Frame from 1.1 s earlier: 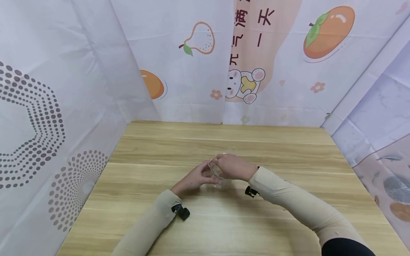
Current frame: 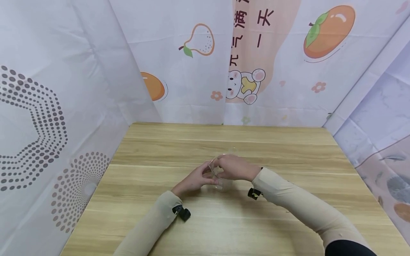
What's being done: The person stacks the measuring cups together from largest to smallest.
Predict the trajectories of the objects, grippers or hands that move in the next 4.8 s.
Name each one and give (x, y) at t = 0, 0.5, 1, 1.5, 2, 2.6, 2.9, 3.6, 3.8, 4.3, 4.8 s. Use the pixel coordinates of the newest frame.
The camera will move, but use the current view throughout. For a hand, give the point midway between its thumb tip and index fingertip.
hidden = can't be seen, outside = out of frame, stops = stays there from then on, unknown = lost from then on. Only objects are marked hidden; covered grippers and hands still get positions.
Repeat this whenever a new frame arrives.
right hand: (213, 174) (214, 169) (220, 160) (224, 153) (229, 150) (234, 147) (233, 148) (233, 150) stops

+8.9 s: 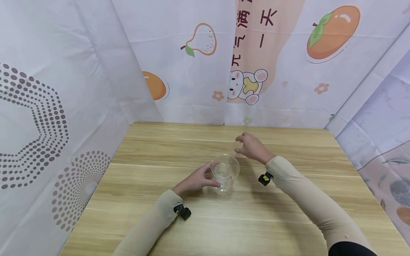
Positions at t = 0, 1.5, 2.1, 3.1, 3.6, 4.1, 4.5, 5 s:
small clear measuring cup: (238, 146) (237, 146) (236, 145) (234, 147) (234, 147) (232, 148) (231, 149) (230, 153)
right hand: (235, 146) (233, 144) (232, 145) (230, 146) (229, 145) (229, 147) (227, 150) (226, 154)

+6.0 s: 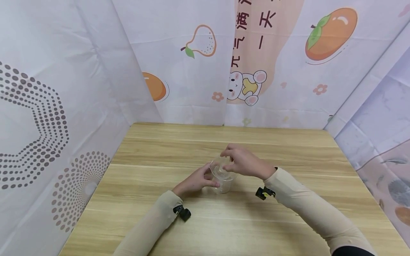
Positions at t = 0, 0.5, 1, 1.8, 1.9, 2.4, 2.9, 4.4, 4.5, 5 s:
small clear measuring cup: (224, 164) (223, 166) (222, 168) (220, 171) stops
right hand: (221, 164) (220, 167) (219, 169) (218, 173) (217, 173) (218, 174) (216, 175) (215, 172) (216, 171) (219, 164)

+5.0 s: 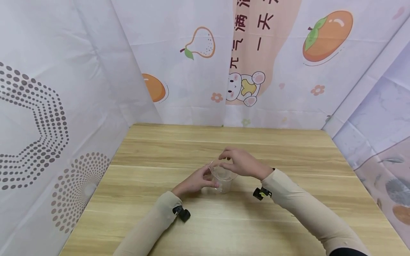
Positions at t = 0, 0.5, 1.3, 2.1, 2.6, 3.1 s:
right hand: (218, 165) (222, 160) (230, 169) (227, 174) stops

